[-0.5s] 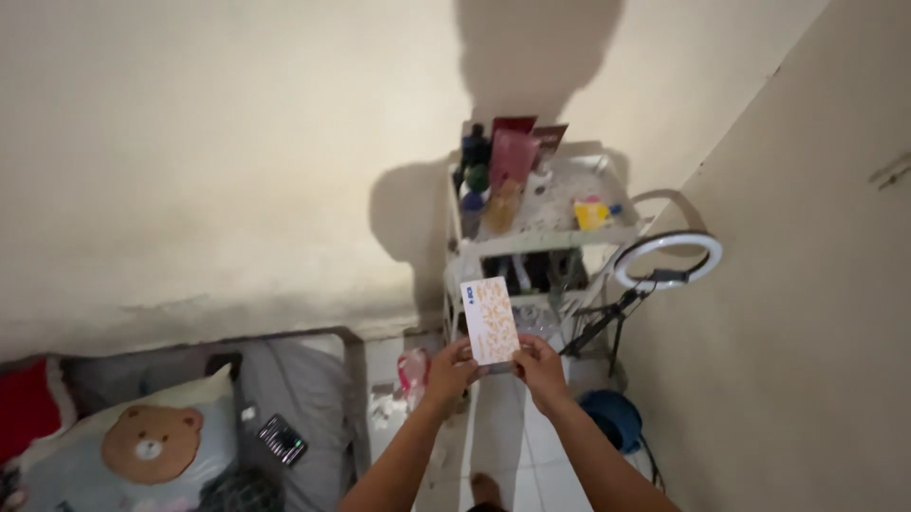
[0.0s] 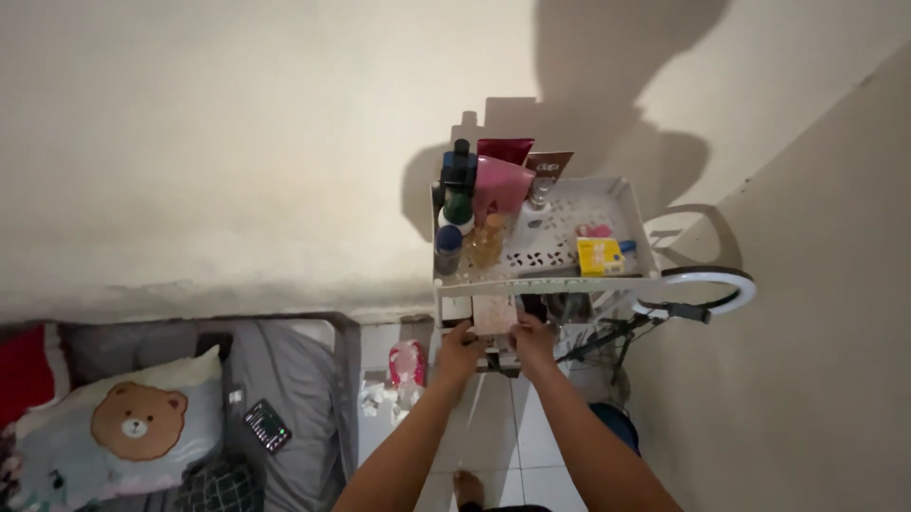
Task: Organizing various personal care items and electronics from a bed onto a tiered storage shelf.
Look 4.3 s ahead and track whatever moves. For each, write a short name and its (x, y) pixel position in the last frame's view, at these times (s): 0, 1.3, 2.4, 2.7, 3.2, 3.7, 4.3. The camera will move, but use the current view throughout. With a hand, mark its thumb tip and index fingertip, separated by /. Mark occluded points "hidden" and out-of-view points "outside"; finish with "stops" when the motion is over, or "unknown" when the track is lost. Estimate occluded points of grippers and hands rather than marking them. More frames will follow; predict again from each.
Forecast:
left hand: (482, 341)/(471, 321) outside outside outside outside outside outside
right hand: (511, 326)/(510, 314) (284, 452)/(280, 444) outside outside outside outside outside

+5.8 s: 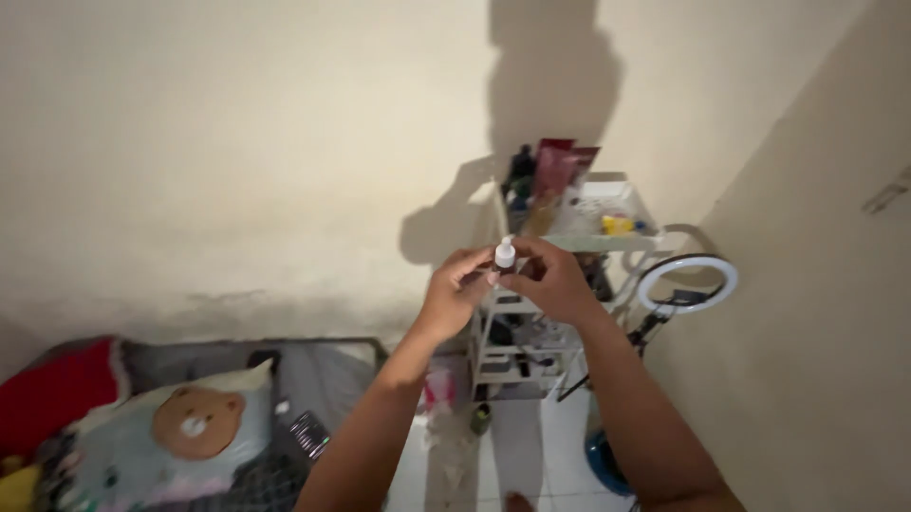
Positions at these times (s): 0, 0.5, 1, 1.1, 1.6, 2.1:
small dark dropper bottle with white cap: (505, 260) (594, 209) (579, 212) (576, 218) hidden hidden
left hand: (494, 276)/(498, 250) (606, 193)/(609, 178) (581, 205)/(582, 208) (576, 207)/(577, 210) (565, 204)/(575, 187) (317, 388)/(302, 353)
right hand: (505, 280)/(510, 251) (599, 222)/(600, 196) (580, 230)/(577, 212) (576, 231)/(577, 215) (591, 223)/(586, 215) (447, 305)/(423, 283)

